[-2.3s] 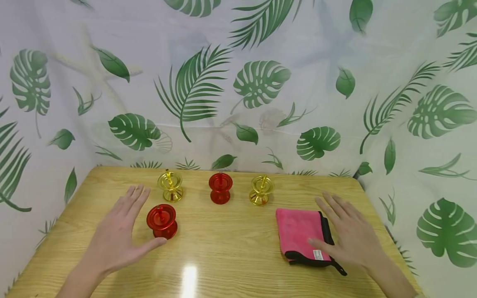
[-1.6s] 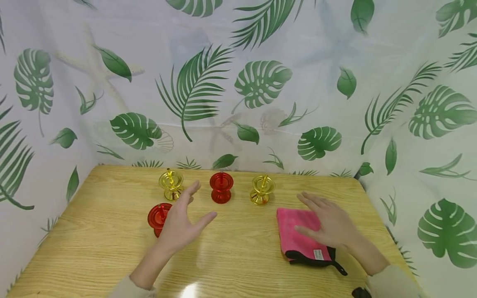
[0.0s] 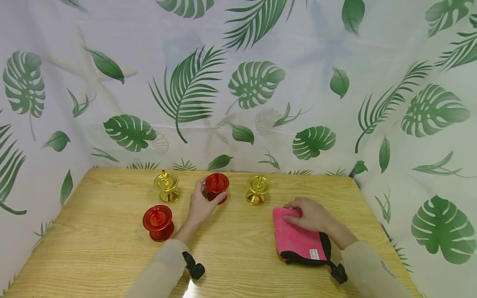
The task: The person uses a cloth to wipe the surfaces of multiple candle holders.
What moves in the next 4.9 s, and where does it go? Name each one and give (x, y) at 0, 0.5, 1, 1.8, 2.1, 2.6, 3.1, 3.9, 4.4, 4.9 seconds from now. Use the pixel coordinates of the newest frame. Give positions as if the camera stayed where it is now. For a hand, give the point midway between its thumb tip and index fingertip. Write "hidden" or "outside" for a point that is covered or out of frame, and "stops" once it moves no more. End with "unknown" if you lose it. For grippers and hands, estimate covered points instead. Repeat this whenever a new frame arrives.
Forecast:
red metallic candle holder: (217, 187) (219, 190) (221, 198) (230, 211) (236, 217) (240, 222) stops
pink cloth with black trim: (300, 236) (303, 237) (306, 240) (279, 228) (274, 225) (277, 230) (275, 234) (253, 217) (267, 247) (274, 244)
left hand: (226, 181) (228, 184) (232, 190) (244, 204) (250, 211) (254, 215) (256, 216) (255, 221) (255, 220) (251, 218)
right hand: (288, 208) (296, 213) (302, 212) (286, 203) (277, 200) (270, 203) (264, 207) (256, 224) (258, 216) (268, 217)

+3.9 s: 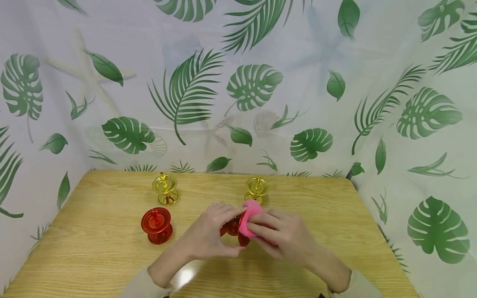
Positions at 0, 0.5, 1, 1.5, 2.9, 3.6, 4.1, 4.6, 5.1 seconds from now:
pink cloth with black trim: (252, 219) (266, 248) (273, 245) (267, 246) (266, 251) (268, 238) (264, 244) (265, 246) (262, 257)
left hand: (253, 222) (254, 221) (250, 219) (254, 222) (252, 222) (251, 211) (253, 211) (248, 212) (249, 214)
right hand: (255, 225) (257, 217) (266, 218) (255, 220) (255, 220) (273, 212) (263, 219) (262, 221) (258, 219)

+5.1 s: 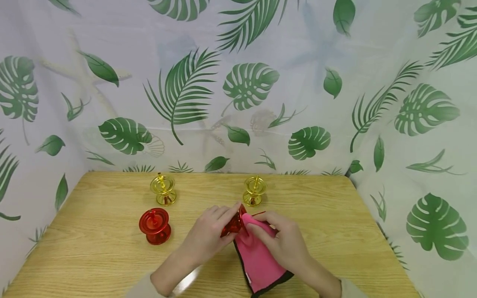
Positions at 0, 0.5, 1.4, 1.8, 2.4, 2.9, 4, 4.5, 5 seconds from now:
pink cloth with black trim: (260, 256) (262, 247) (265, 249) (261, 258) (265, 249) (268, 242) (262, 247) stops
right hand: (255, 219) (257, 222) (264, 221) (257, 222) (260, 222) (274, 215) (263, 218) (254, 217) (259, 218)

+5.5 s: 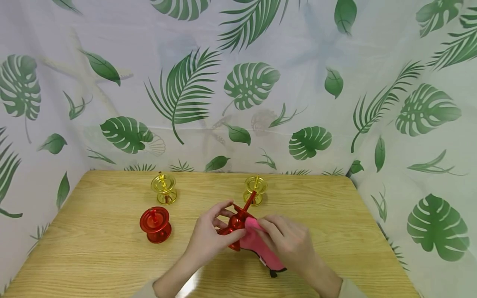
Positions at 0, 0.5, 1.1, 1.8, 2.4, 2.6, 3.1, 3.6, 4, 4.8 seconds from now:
red metallic candle holder: (237, 222) (235, 220) (238, 221) (244, 237) (245, 244) (244, 243) (239, 240) (240, 242) (241, 245) (233, 237)
pink cloth with black trim: (259, 244) (256, 247) (273, 245) (274, 228) (271, 234) (266, 234) (251, 221) (253, 225) (270, 247) (254, 218)
left hand: (248, 209) (245, 209) (248, 216) (253, 230) (253, 236) (251, 236) (247, 232) (248, 235) (250, 238) (246, 232)
right hand: (262, 219) (262, 221) (283, 212) (275, 201) (265, 217) (264, 221) (262, 231) (259, 229) (257, 219) (259, 236)

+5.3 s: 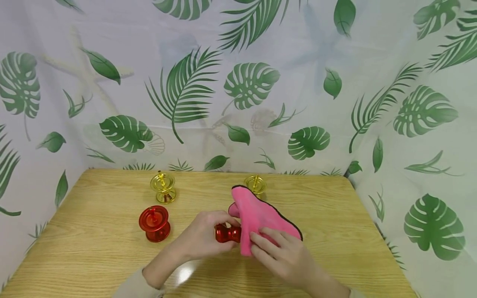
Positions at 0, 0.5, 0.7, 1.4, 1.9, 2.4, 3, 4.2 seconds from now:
red metallic candle holder: (233, 234) (237, 237) (235, 236) (233, 206) (238, 208) (244, 215) (244, 216) (243, 219)
pink cloth with black trim: (259, 219) (263, 234) (261, 234) (257, 232) (256, 236) (265, 233) (263, 235) (262, 242)
left hand: (245, 229) (245, 231) (244, 230) (242, 202) (244, 196) (248, 200) (248, 204) (247, 206)
right hand: (258, 241) (259, 212) (263, 204) (273, 202) (273, 205) (276, 202) (263, 209) (267, 208)

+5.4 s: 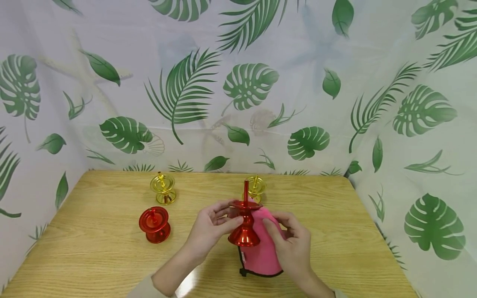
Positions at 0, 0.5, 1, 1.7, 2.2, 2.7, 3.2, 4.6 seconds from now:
red metallic candle holder: (245, 220) (244, 223) (240, 218) (244, 221) (243, 221) (240, 220) (242, 224) (213, 198)
pink cloth with black trim: (264, 243) (265, 244) (261, 234) (265, 243) (264, 240) (261, 236) (266, 246) (287, 237)
left hand: (249, 205) (246, 207) (245, 204) (246, 206) (246, 207) (244, 207) (245, 209) (219, 189)
right hand: (270, 212) (266, 215) (257, 219) (266, 210) (263, 215) (259, 226) (265, 218) (296, 204)

